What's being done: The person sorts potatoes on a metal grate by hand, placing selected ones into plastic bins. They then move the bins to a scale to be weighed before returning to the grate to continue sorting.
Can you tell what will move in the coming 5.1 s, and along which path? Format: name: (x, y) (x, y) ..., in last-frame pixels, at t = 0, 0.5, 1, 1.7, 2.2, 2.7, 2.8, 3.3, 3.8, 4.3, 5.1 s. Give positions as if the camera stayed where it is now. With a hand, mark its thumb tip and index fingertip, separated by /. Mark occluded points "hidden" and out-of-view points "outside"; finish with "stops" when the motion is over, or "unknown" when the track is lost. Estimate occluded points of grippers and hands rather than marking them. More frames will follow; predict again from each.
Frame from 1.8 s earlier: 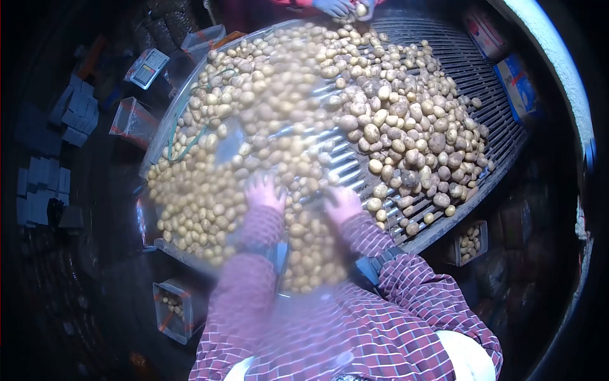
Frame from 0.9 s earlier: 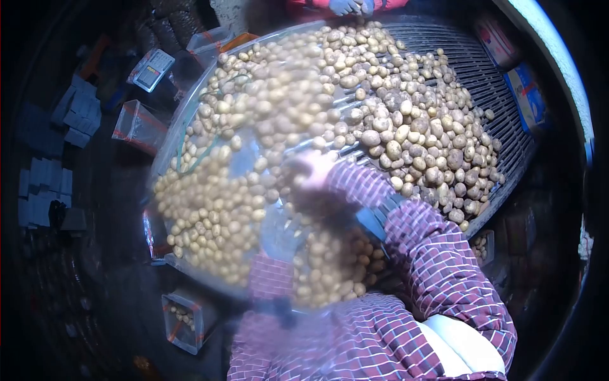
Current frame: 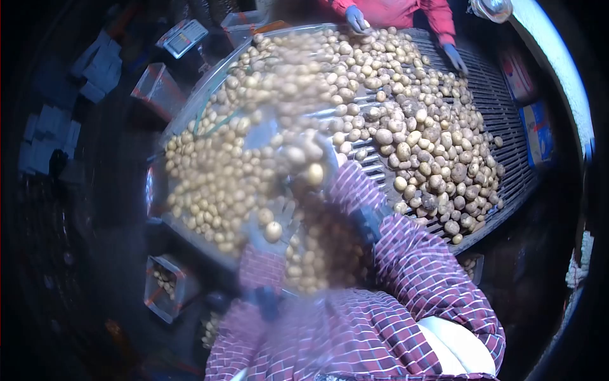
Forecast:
handful of yellow potatoes: (273, 231) (229, 270) (189, 303) (212, 347) hidden hidden hidden hidden hidden hidden hidden
left hand: (254, 212)/(274, 201) (244, 240)/(262, 224) (178, 311)/(176, 298) (202, 356)/(200, 342) (220, 361)/(220, 351) (228, 335)/(230, 328) (220, 342)/(222, 334) (229, 349)/(231, 342) (250, 365)/(250, 360) (224, 309)/(216, 303) (216, 334)/(205, 333)
right hand: (294, 154)/(286, 153) (268, 259)/(260, 235) (216, 318)/(189, 292) (285, 280)/(281, 267) (287, 275)/(284, 264) (287, 276)/(283, 266) (285, 278)/(282, 269) (263, 285)/(244, 270) (262, 276)/(248, 273) (256, 283)/(246, 272) (277, 264)/(267, 259)

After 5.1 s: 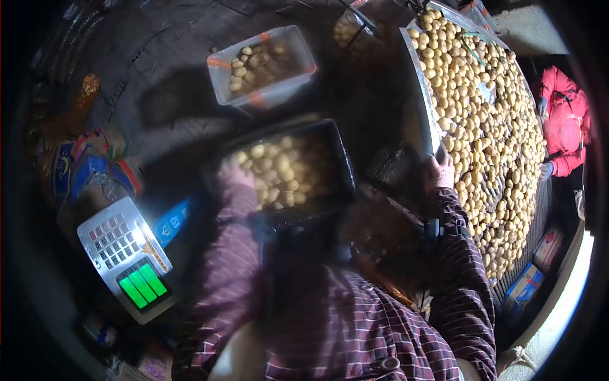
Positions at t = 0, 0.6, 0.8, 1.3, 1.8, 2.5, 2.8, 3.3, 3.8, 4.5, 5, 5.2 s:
handful of yellow potatoes: hidden hidden hidden hidden hidden hidden hidden hidden hidden (497, 224) (492, 228) (482, 228)
left hand: (251, 170)/(237, 157) (286, 209)/(282, 206) (293, 196)/(287, 189) (308, 173)/(289, 153) (290, 172)/(271, 149) (371, 206)/(367, 191) (437, 196)/(444, 174) (445, 204)/(453, 186) (498, 227)/(494, 214) (501, 227)/(496, 221) (501, 217)/(494, 217) (494, 209)/(486, 210)
right hand: (429, 167)/(428, 156) (431, 168)/(428, 154) (431, 167)/(428, 153) (430, 166)/(428, 154) (430, 164)/(427, 152) (423, 175)/(432, 155) (478, 246)/(490, 237) (486, 252)/(491, 244) (504, 221)/(506, 209) (517, 210)/(514, 206) (492, 223)/(494, 203) (516, 197)/(517, 193)

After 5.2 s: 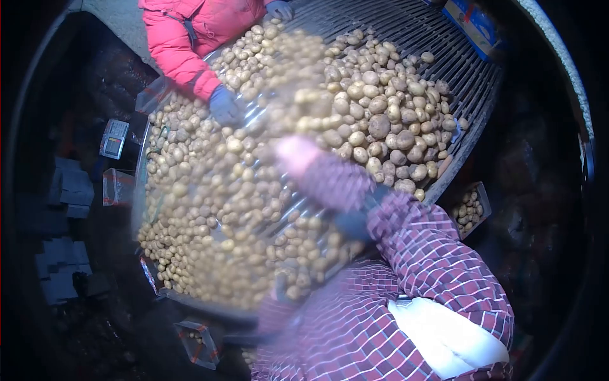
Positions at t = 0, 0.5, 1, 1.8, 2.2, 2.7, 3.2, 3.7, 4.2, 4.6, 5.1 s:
handful of yellow potatoes: (296, 284) (282, 278) (292, 283) (288, 287) (273, 301) (258, 329) (289, 375) outside outside outside hidden
handful of large brownish potatoes: hidden hidden hidden (300, 108) (278, 143) (236, 268) (245, 366) outside hidden hidden hidden
left hand: (274, 267)/(286, 258) (270, 267)/(280, 258) (269, 269)/(281, 260) (273, 277)/(281, 262) (256, 296)/(257, 280) (245, 329)/(242, 317) outside/(277, 375) outside outside outside (225, 352)/(221, 345)
right hand: (283, 175)/(283, 166) (286, 250)/(269, 234) (326, 115)/(325, 101) (297, 121)/(293, 107) (273, 152)/(268, 138) (226, 244)/(209, 263) (234, 370)/(233, 362) outside (245, 379)/(238, 376) (257, 365)/(247, 364) (278, 316)/(277, 308)

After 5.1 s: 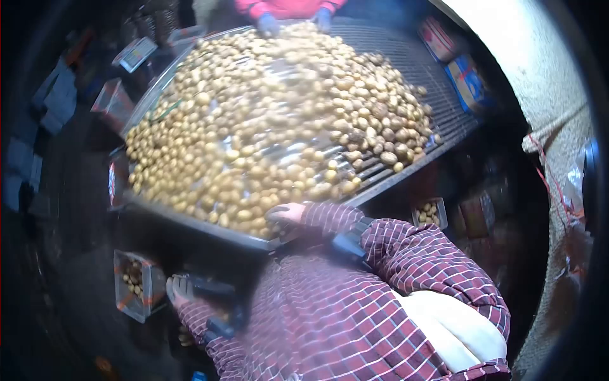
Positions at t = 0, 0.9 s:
left hand: (172, 284)/(168, 278) (258, 197)/(255, 192)
right hand: (271, 221)/(266, 220) (356, 144)/(352, 132)

